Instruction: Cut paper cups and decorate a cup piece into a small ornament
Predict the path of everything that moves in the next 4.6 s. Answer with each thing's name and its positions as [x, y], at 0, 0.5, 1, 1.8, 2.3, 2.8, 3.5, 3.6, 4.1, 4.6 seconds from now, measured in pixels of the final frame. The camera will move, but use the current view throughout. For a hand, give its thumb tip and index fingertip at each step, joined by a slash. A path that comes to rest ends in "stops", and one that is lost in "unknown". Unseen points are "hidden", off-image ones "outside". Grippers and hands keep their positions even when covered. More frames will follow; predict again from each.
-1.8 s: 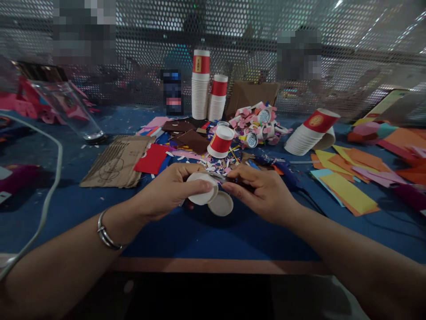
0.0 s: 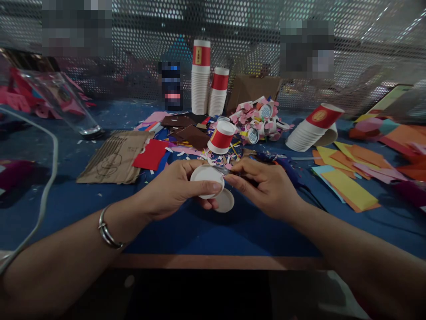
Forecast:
white paper cup base: [207, 181] [212, 199] [213, 184] [213, 175] [221, 176] [210, 166] stops
small metal scissors: [228, 171] [238, 167] [236, 169] [241, 164] [243, 169] [237, 167] [231, 175] [231, 175] [230, 177] [231, 170]
left hand: [233, 192]/[220, 186] [234, 201]/[219, 205] [227, 191]/[222, 185] [227, 185]/[220, 182] [222, 183]/[212, 178] [214, 179]/[201, 178] [213, 174]/[199, 177] [214, 175]/[200, 177] [210, 174]/[203, 175] [208, 176]/[200, 181]
right hand: [224, 177]/[230, 181] [224, 177]/[230, 172] [224, 180]/[226, 178] [225, 172]/[230, 170] [225, 179]/[231, 176] [229, 175]/[227, 172] [221, 182]/[225, 184] [221, 182]/[226, 185] [221, 182]/[225, 187] [226, 176]/[231, 183]

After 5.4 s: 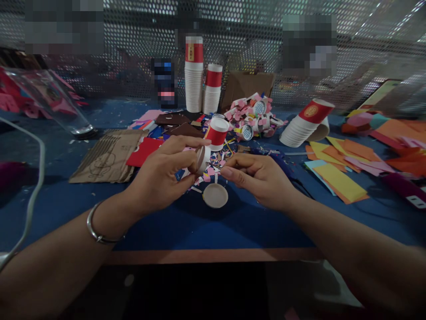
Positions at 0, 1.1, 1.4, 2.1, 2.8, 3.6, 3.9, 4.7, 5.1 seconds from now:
white paper cup base: [202, 160] [206, 166] [211, 177] [209, 187] [208, 189] [211, 186] stops
small metal scissors: [222, 165] [225, 162] [230, 158] [228, 168] [229, 163] [229, 160] stops
left hand: [197, 172]/[192, 180] [206, 168]/[199, 166] [213, 177]/[206, 176] [221, 176]/[215, 187] [224, 183]/[213, 191] [220, 179]/[210, 192] [219, 176]/[210, 189] [217, 173]/[212, 181] [223, 175]/[216, 185]
right hand: [216, 174]/[225, 182] [219, 166]/[227, 179] [216, 171]/[226, 169] [211, 178]/[223, 180] [212, 178]/[222, 179] [211, 174]/[219, 173] [211, 175]/[219, 174] [211, 176]/[220, 174] [215, 175]/[225, 175]

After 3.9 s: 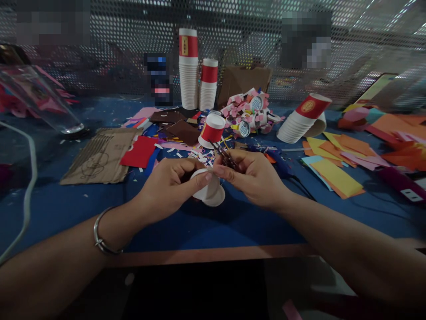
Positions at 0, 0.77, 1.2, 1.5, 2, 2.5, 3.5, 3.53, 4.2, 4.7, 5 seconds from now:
white paper cup base: [205, 185] [202, 181] [204, 184] [198, 171] [200, 174] [199, 176] [197, 180] [197, 180] [194, 182] [198, 187] [194, 177]
small metal scissors: [226, 158] [227, 158] [227, 158] [219, 159] [219, 163] [220, 164] [217, 166] [217, 166] [216, 172] [217, 169] [228, 152]
left hand: [215, 175]/[206, 188] [213, 172]/[209, 180] [218, 173]/[212, 183] [211, 160]/[204, 167] [212, 166]/[209, 171] [216, 171]/[205, 179] [215, 171]/[200, 182] [214, 171]/[199, 182] [210, 173]/[196, 184] [213, 180]/[202, 187] [206, 171]/[202, 167]
right hand: [207, 174]/[215, 173] [207, 174]/[216, 172] [210, 173]/[221, 173] [214, 163]/[217, 168] [212, 175]/[217, 172] [213, 176]/[219, 175] [213, 176]/[219, 177] [213, 176]/[219, 177] [212, 177]/[218, 179] [213, 173]/[221, 178] [218, 158]/[230, 164]

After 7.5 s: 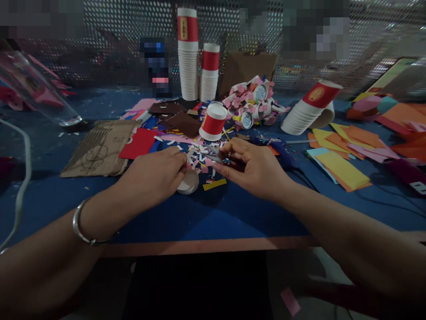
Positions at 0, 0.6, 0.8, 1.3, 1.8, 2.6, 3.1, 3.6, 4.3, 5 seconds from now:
white paper cup base: [186, 181] [193, 173] [198, 169] [207, 165] [204, 149] [193, 143] [194, 149] [194, 152] [196, 149] [196, 148]
small metal scissors: [224, 158] [222, 156] [224, 153] [231, 149] [231, 144] [216, 157] [214, 161] [214, 164] [217, 158] [218, 154]
left hand: [182, 168]/[181, 173] [184, 162]/[186, 164] [186, 158]/[187, 159] [200, 157]/[199, 151] [195, 162]/[192, 154] [185, 158]/[178, 159] [186, 161]/[183, 165] [190, 163]/[186, 167] [193, 160]/[186, 166] [189, 161]/[187, 168]
right hand: [212, 167]/[222, 162] [210, 166]/[221, 161] [208, 163]/[222, 159] [214, 163]/[227, 158] [215, 157]/[231, 155] [205, 167]/[215, 171] [204, 171]/[214, 176] [205, 175]/[216, 178] [209, 164]/[219, 172] [213, 159]/[225, 174]

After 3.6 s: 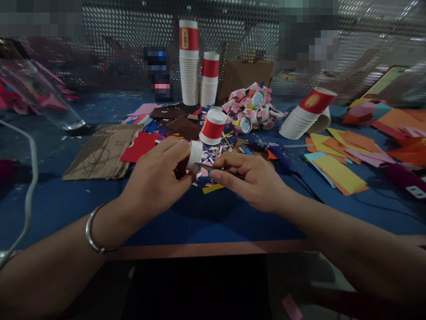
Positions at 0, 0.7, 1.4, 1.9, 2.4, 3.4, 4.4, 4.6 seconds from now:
white paper cup base: [194, 156] [196, 154] [197, 153] [193, 155] [198, 179] [202, 186] [200, 171] [199, 169]
small metal scissors: [213, 168] [216, 162] [217, 159] [220, 154] [220, 163] [226, 161] [223, 155] [218, 158]
left hand: [190, 167]/[186, 171] [193, 164]/[187, 170] [189, 164]/[187, 171] [191, 159]/[194, 155] [208, 172]/[203, 178] [217, 181]/[206, 187] [214, 167]/[210, 170] [210, 163]/[208, 165]
right hand: [204, 178]/[216, 181] [208, 168]/[218, 175] [212, 163]/[224, 178] [214, 157]/[229, 175] [204, 177]/[217, 170] [204, 179]/[217, 177] [219, 157]/[221, 168] [210, 170]/[215, 168]

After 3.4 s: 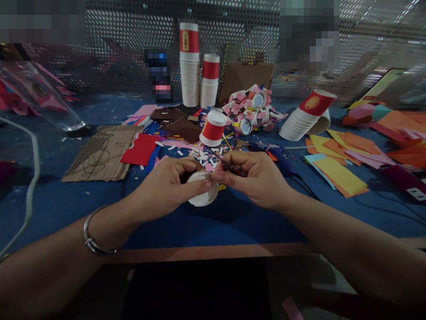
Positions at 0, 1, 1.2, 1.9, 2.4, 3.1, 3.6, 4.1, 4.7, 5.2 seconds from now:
white paper cup base: [202, 188] [200, 173] [199, 171] [200, 178] [196, 182] [195, 187] [194, 188] [193, 182] [203, 188] [203, 189]
small metal scissors: [226, 164] [224, 157] [218, 160] [220, 168] [218, 169] [216, 172] [216, 173] [224, 159] [225, 166] [224, 162]
left hand: [217, 183]/[207, 190] [215, 170]/[210, 173] [211, 166]/[208, 167] [215, 175]/[210, 177] [213, 178]/[206, 185] [215, 186]/[205, 190] [216, 187]/[206, 189] [212, 178]/[202, 184] [222, 180]/[216, 186] [223, 180]/[212, 191]
right hand: [205, 182]/[218, 179] [220, 160]/[222, 170] [211, 173]/[215, 170] [213, 178]/[220, 177] [212, 179]/[219, 181] [211, 182]/[220, 183] [211, 180]/[223, 185] [215, 168]/[224, 170] [216, 177]/[224, 179] [213, 174]/[218, 173]

